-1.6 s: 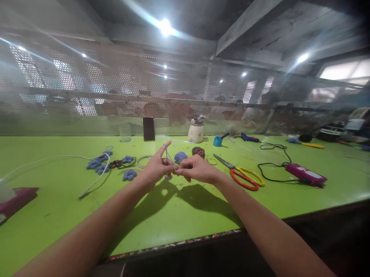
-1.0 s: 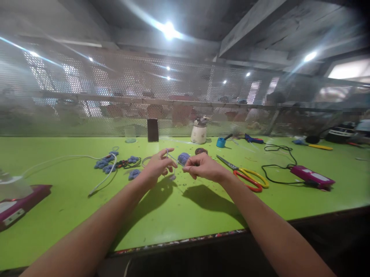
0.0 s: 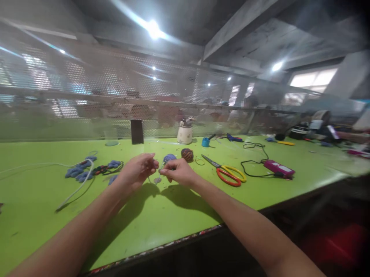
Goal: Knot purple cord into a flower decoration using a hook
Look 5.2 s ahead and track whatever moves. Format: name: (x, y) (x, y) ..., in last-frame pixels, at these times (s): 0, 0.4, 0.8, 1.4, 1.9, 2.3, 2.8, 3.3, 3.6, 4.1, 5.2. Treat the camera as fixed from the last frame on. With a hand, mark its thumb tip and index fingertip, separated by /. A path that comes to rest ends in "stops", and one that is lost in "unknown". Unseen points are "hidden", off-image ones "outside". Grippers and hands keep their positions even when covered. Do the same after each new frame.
purple cord: (158, 169) (163, 156) (161, 150) (163, 155) (174, 165) (172, 165) (154, 146) (158, 155) (172, 164) (156, 165) (157, 170)
left hand: (157, 156)/(155, 159) (149, 152)/(150, 153) (149, 151)/(149, 151) (157, 156)/(155, 161) (180, 176)/(164, 186) (175, 168)/(162, 188) (144, 145)/(149, 136) (153, 160)/(150, 166) (170, 168)/(164, 180) (151, 156)/(150, 154) (161, 166)/(162, 161)
right hand: (158, 172)/(164, 177) (169, 160)/(172, 165) (185, 148)/(188, 153) (185, 150)/(188, 154) (188, 147)/(192, 151) (187, 147)/(191, 152) (180, 156)/(183, 160) (185, 146)/(188, 150) (186, 148)/(190, 152) (187, 155)/(187, 156) unknown

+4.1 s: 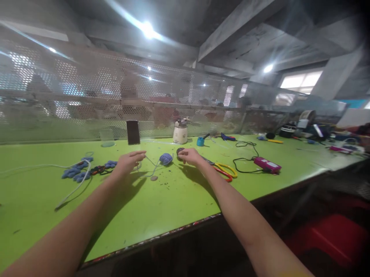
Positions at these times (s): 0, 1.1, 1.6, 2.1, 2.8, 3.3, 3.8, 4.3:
purple cord: (152, 163) (153, 167) (155, 167) (154, 172) stops
dark multicolored cord ball: (181, 154) hidden (170, 144) (167, 150) (162, 159) (147, 151) (140, 161) (160, 140)
left hand: (147, 155)/(146, 153) (157, 165)/(158, 160) (159, 156)/(163, 163) (154, 157)/(153, 161) (157, 154)/(163, 154) (138, 148)/(153, 143) (146, 152)/(145, 155) (142, 149)/(138, 148)

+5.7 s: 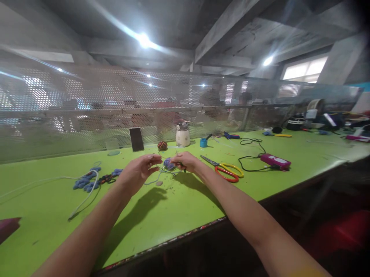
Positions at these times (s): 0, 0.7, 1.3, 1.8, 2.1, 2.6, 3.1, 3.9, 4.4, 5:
purple cord: (158, 176) (158, 176) (165, 173) (173, 165) (162, 164) (159, 172) (158, 172) (160, 176) (160, 173) (162, 172)
green-handled crochet hook: hidden (171, 156) (171, 155) (179, 153) (179, 159) (179, 164) (174, 158) (173, 160) (176, 158) (177, 155)
left hand: (154, 157)/(158, 157) (158, 159)/(162, 161) (163, 160)/(166, 167) (172, 172)/(172, 179) (162, 154)/(166, 157) (160, 151)/(162, 151) (165, 159)/(166, 159) (165, 159)/(162, 164) (155, 158)/(155, 161) (166, 168)/(167, 166)
right hand: (171, 161)/(172, 163) (163, 163)/(161, 159) (165, 154)/(167, 160) (173, 155)/(176, 158) (170, 160)/(174, 164) (170, 160)/(174, 164) (167, 160)/(163, 156) (161, 171)/(165, 167) (167, 168)/(170, 168) (166, 162)/(168, 162)

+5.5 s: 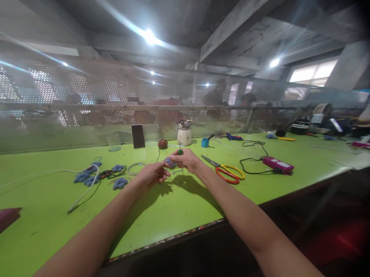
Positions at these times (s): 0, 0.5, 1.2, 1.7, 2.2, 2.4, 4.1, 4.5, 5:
purple cord: (166, 170) (171, 170) (171, 171) (171, 171) (171, 171) (171, 171) (156, 177) stops
green-handled crochet hook: (180, 152) (180, 152) (181, 152) (180, 152) (180, 152) (180, 152) (185, 147) (178, 154) (177, 155)
left hand: (166, 162)/(169, 167) (170, 168)/(172, 172) (171, 166)/(171, 171) (171, 169)/(172, 172) stops
right hand: (168, 157)/(172, 157) (169, 158)/(173, 158) (169, 158)/(174, 158) (169, 157)/(173, 158) (169, 157)/(173, 158) (169, 157)/(174, 158) (175, 149)/(176, 153) (169, 161)/(170, 163) (167, 162)/(168, 163)

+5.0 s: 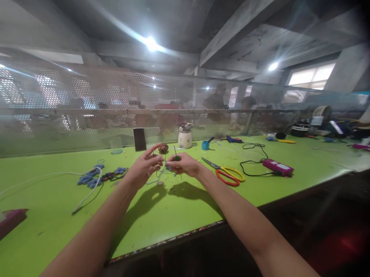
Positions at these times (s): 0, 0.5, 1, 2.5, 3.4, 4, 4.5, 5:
green-handled crochet hook: (177, 158) (174, 161) (176, 159) (176, 160) (172, 162) (169, 166) (166, 172) (168, 172)
left hand: (163, 157)/(162, 144) (168, 164)/(154, 146) (166, 169)/(155, 147) (169, 172)/(170, 161) (166, 172)/(166, 156) (165, 174)/(167, 160) (165, 174)/(168, 164) (164, 171)/(165, 159)
right hand: (167, 164)/(168, 165) (164, 170)/(168, 171) (166, 165)/(164, 163) (169, 163)/(167, 163) (167, 165)/(165, 160) (179, 166)/(170, 166) (172, 173)/(167, 177) (166, 176)/(171, 180)

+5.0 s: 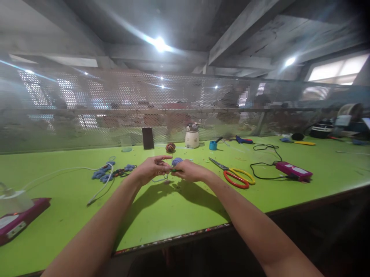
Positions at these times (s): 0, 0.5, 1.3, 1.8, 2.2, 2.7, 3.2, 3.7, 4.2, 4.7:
green-handled crochet hook: (175, 171) (176, 167) (176, 167) (178, 165) (179, 164) (178, 158) (179, 159) (177, 166) (177, 165) (177, 160)
left hand: (171, 170)/(173, 158) (171, 172)/(172, 154) (164, 152)/(170, 157) (167, 158)/(168, 156) (169, 159)/(169, 158) (174, 160)/(172, 159) (169, 155)/(172, 156) (170, 159)/(172, 158) (174, 168)/(176, 160) (174, 163)/(174, 153)
right hand: (173, 175)/(178, 179) (173, 170)/(178, 175) (172, 170)/(178, 176) (177, 167)/(177, 171) (174, 167)/(173, 170) (169, 162)/(171, 160) (173, 160)/(171, 160) (171, 169)/(167, 170) (170, 170)/(167, 168) (174, 165)/(170, 158)

